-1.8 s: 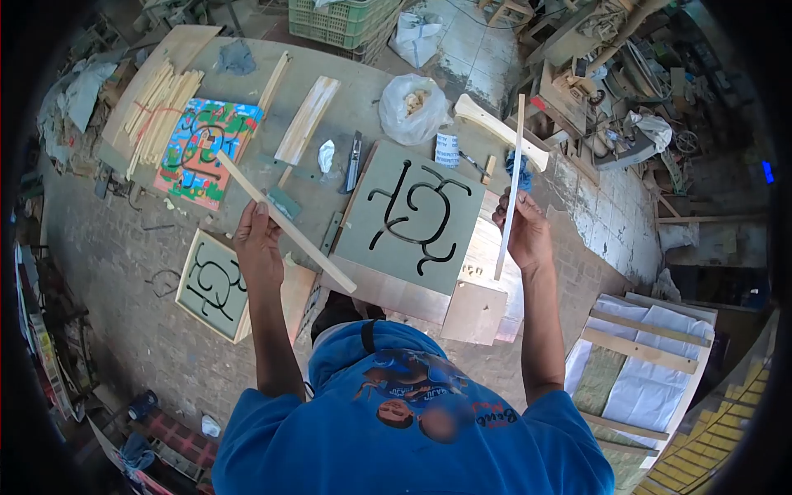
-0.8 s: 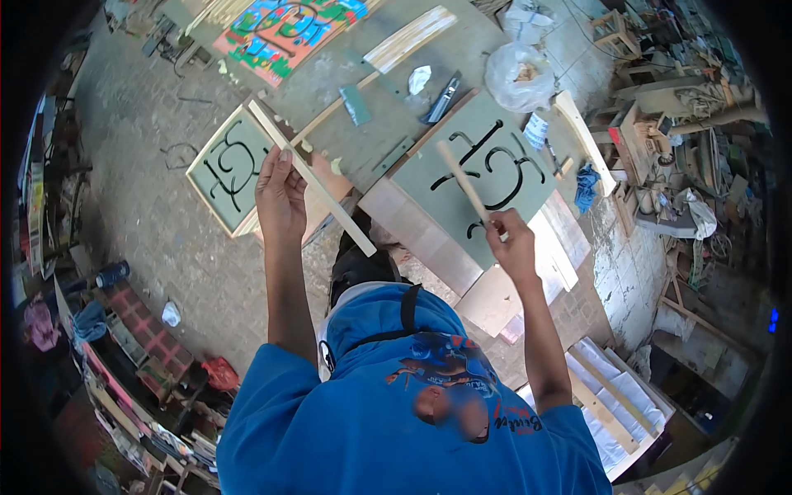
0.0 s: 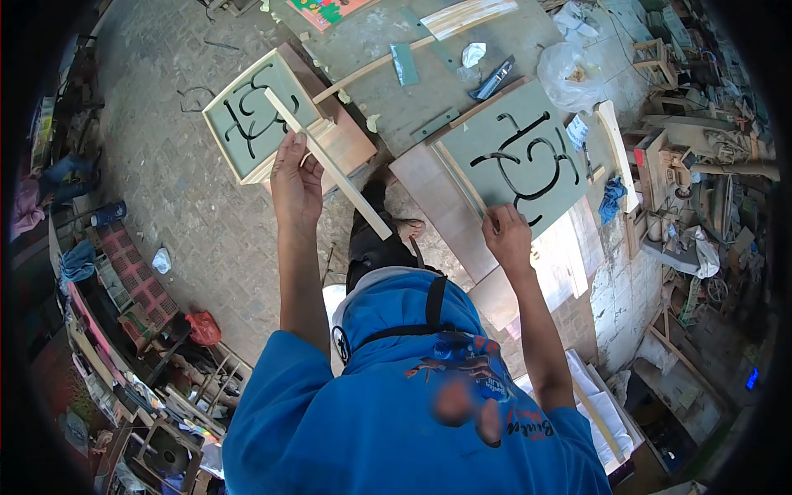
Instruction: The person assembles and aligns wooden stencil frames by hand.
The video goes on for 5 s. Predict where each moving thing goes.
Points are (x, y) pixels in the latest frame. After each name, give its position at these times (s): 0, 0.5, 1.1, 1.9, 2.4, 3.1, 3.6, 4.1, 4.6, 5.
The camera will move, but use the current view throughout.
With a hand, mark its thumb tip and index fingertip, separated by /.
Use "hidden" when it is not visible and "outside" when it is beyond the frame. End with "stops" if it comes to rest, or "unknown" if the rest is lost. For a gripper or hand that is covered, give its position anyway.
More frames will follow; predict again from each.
thin pale wooden strip: (464, 182) (462, 182) (461, 183) (469, 198) (474, 207) stops
thin pale wooden strip: (328, 163) (325, 164) (330, 162) (523, 170) (609, 146) (555, 118) (551, 118) (552, 119) (557, 138) (557, 138)
left hand: (296, 137)/(300, 127) (293, 138)/(295, 128) (300, 134)/(304, 125) (546, 151)/(558, 132) (487, 90)/(491, 91) (546, 80)/(547, 60) (544, 84)/(545, 63) (543, 81)/(546, 62) (535, 69)/(536, 63) (539, 72)/(536, 68)
right hand: (489, 219)/(492, 215) (488, 218)/(491, 214) (489, 218)/(496, 216) (559, 228)/(546, 222) (613, 185)/(616, 176) (587, 147)/(589, 135) (584, 146)/(586, 136) (583, 148)/(585, 136) (616, 195)/(612, 199) (598, 195)/(596, 195)

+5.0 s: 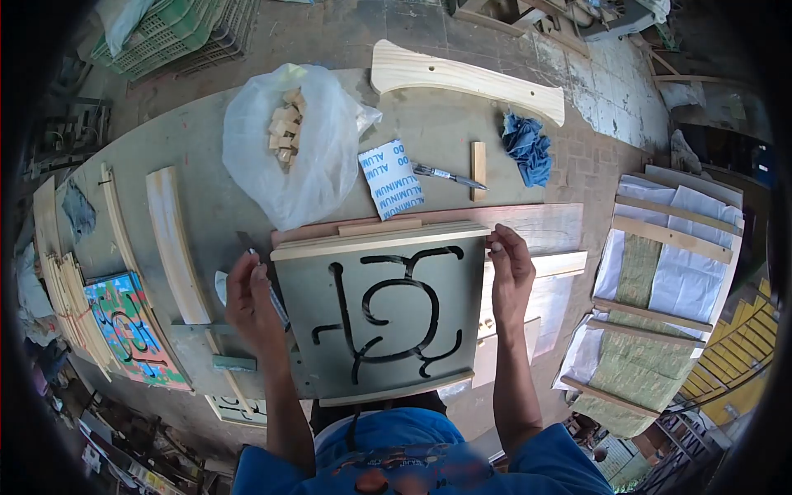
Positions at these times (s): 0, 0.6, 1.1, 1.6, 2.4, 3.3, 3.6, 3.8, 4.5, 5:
left hand: (257, 271)/(252, 256) (268, 272)/(260, 255) (271, 275)/(262, 258) (269, 271)/(256, 253) (272, 268)/(257, 256) stops

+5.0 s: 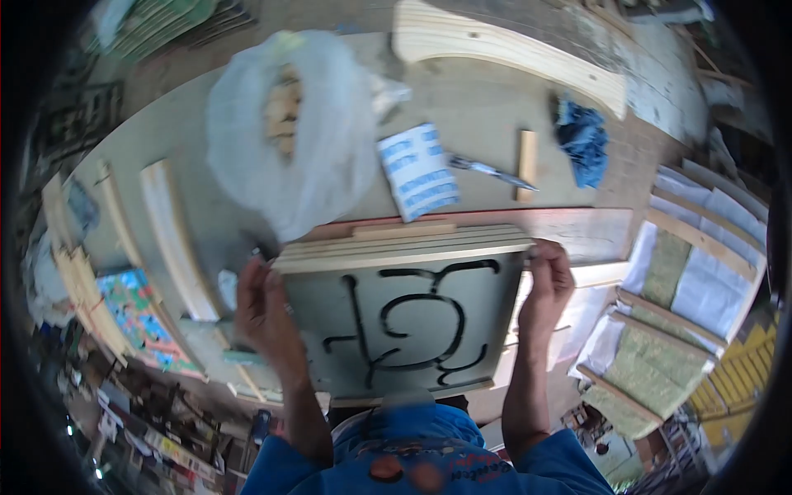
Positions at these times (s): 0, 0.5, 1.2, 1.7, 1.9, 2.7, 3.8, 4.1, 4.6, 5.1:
left hand: (270, 276)/(260, 259) (232, 331)/(227, 318) (307, 417)/(302, 405) (335, 418)/(330, 408) (335, 421)/(331, 412) (331, 413)/(329, 406) (326, 397)/(317, 386) (328, 402)/(315, 389) (329, 401)/(314, 387) (328, 403)/(307, 389)
right hand: (536, 249)/(532, 254) (571, 299)/(569, 315) (522, 397)/(519, 387) (496, 393)/(494, 379) (495, 392)/(492, 378) (496, 398)/(491, 382) (495, 396)/(493, 382) (499, 397)/(493, 384) (494, 391)/(491, 384) (493, 394)/(500, 375)

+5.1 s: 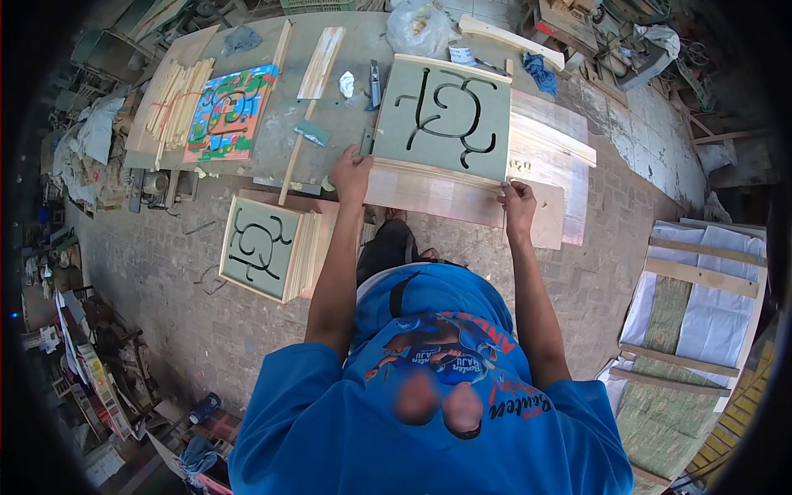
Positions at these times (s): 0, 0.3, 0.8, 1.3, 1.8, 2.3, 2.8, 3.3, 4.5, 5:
left hand: (368, 157)/(356, 146) (368, 157)/(357, 145) (369, 158)/(359, 148) (333, 207)/(331, 207) (356, 188)/(344, 177) (389, 158)/(347, 151) (385, 161)/(343, 150) (383, 161)/(342, 151) (299, 166)/(301, 162) (287, 169)/(285, 165)

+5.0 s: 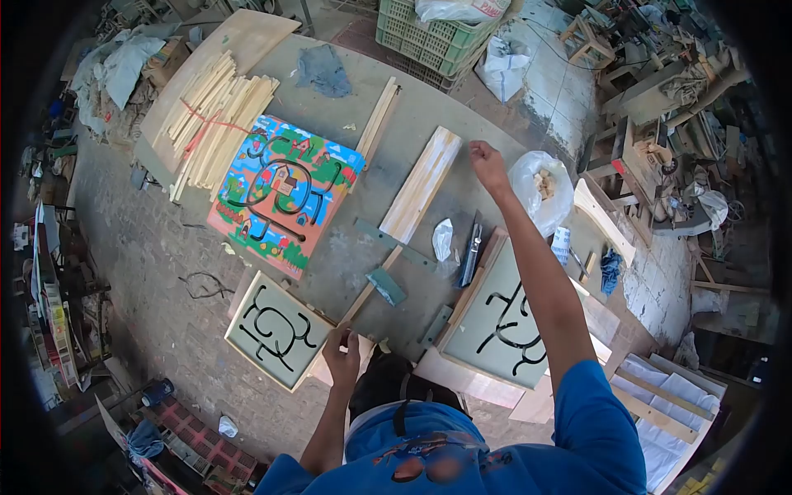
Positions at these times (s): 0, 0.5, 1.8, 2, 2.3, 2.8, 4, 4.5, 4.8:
thin pale wooden strip: (427, 187) (431, 190) (431, 178) (429, 179) (429, 188) (510, 370) (316, 376) (316, 351) (357, 355)
thin pale wooden strip: (432, 191) (436, 193) (437, 181) (435, 183) (433, 191) (507, 339) (472, 317) (462, 316) (462, 316)
small white glue pouch: (442, 239) (442, 239) (442, 239) (442, 239) (442, 239) (442, 239) (442, 239) (444, 224) (517, 387)
left hand: (354, 334)/(351, 324) (355, 310)/(354, 301) (350, 296)/(349, 287) (349, 295)/(349, 285) (350, 297)/(351, 287) (417, 300)/(435, 284) (294, 406)/(302, 398) (281, 382)/(291, 377) (322, 391)/(336, 384)
right hand: (475, 152)/(469, 146) (465, 137)/(463, 137) (476, 127)/(471, 121) (471, 134)/(464, 119) (463, 155)/(453, 128) (616, 290)/(627, 159) (495, 310)/(489, 304) (440, 237)/(446, 226) (538, 395)/(512, 378)

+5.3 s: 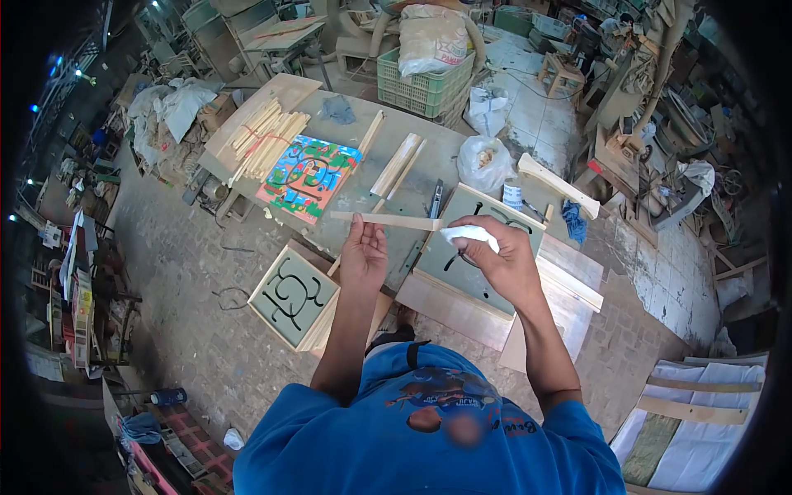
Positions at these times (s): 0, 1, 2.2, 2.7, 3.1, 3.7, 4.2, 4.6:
thin pale wooden strip: (387, 220) (387, 223) (377, 221) (306, 250) (304, 230) (323, 205) (330, 198) (332, 199)
small white glue pouch: (471, 236) (477, 239) (467, 234) (419, 204) (413, 188) (388, 186) (396, 191) (397, 194)
left hand: (352, 215)/(362, 216) (352, 216)/(360, 217) (346, 217)/(353, 215) (283, 250)/(289, 247) (277, 227)/(283, 224) (297, 206)/(301, 204) (302, 197)/(306, 195) (304, 199)/(307, 195)
right hand: (456, 242)/(453, 230) (457, 243)/(456, 236) (445, 237)/(446, 231) (417, 204)/(417, 198) (411, 187)/(417, 185) (369, 186)/(370, 182) (377, 189)/(376, 194) (376, 193)/(377, 197)

